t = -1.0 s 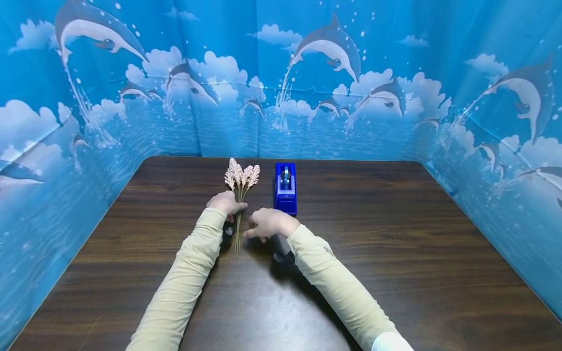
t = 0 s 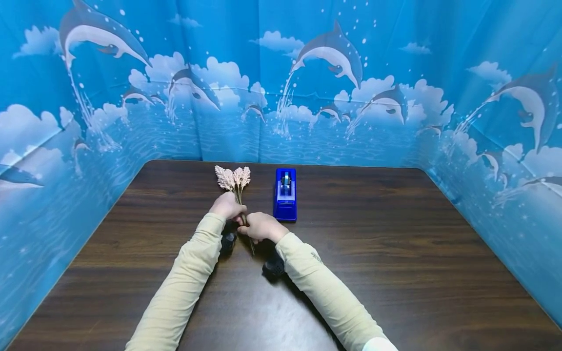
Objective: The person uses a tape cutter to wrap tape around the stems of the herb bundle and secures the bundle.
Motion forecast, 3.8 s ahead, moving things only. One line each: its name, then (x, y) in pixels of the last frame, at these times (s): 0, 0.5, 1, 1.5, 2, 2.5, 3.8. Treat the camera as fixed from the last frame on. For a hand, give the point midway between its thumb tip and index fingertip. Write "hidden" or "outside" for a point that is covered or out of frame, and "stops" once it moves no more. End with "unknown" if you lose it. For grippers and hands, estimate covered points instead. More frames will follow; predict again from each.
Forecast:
bundle of pale pink flower sprigs: (239, 199) (233, 173) (232, 179) (235, 200) (236, 207) (239, 211) (251, 218)
left hand: (235, 211) (244, 189) (257, 182) (265, 206) (269, 210) (271, 214) (284, 211)
right hand: (238, 233) (249, 203) (271, 198) (283, 207) (292, 210) (291, 199) (284, 194)

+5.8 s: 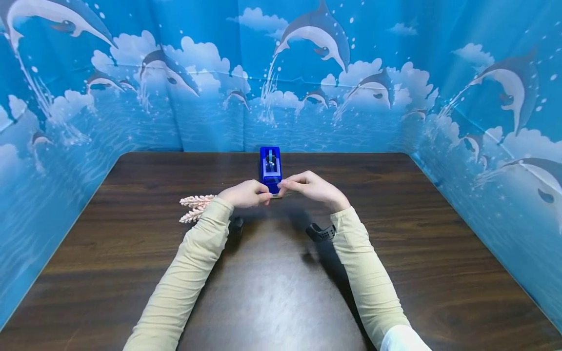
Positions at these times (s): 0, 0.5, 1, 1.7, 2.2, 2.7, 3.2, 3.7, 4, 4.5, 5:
bundle of pale pink flower sprigs: (227, 203) (217, 200) (213, 200) (211, 200) (212, 200) (215, 199) (213, 200) (216, 203) stops
left hand: (263, 200) (252, 196) (250, 194) (249, 194) (250, 194) (252, 195) (251, 197) (248, 204) stops
right hand: (276, 189) (275, 187) (273, 187) (270, 184) (271, 187) (274, 190) (284, 190) (287, 198) (286, 203) (286, 209) (285, 210)

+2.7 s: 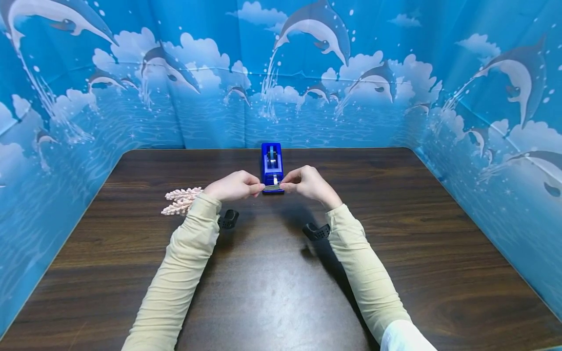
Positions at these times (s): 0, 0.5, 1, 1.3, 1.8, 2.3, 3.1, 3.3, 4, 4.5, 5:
bundle of pale pink flower sprigs: (215, 196) (214, 197) (216, 200) (216, 202) (217, 201) (218, 201) (223, 205) (223, 204) (221, 210) (225, 205) (223, 206)
left hand: (253, 192) (251, 193) (248, 200) (248, 204) (246, 206) (249, 204) (251, 207) (253, 207) (252, 211) (253, 204) (254, 202)
right hand: (274, 186) (284, 186) (287, 194) (286, 199) (286, 205) (286, 206) (288, 205) stops

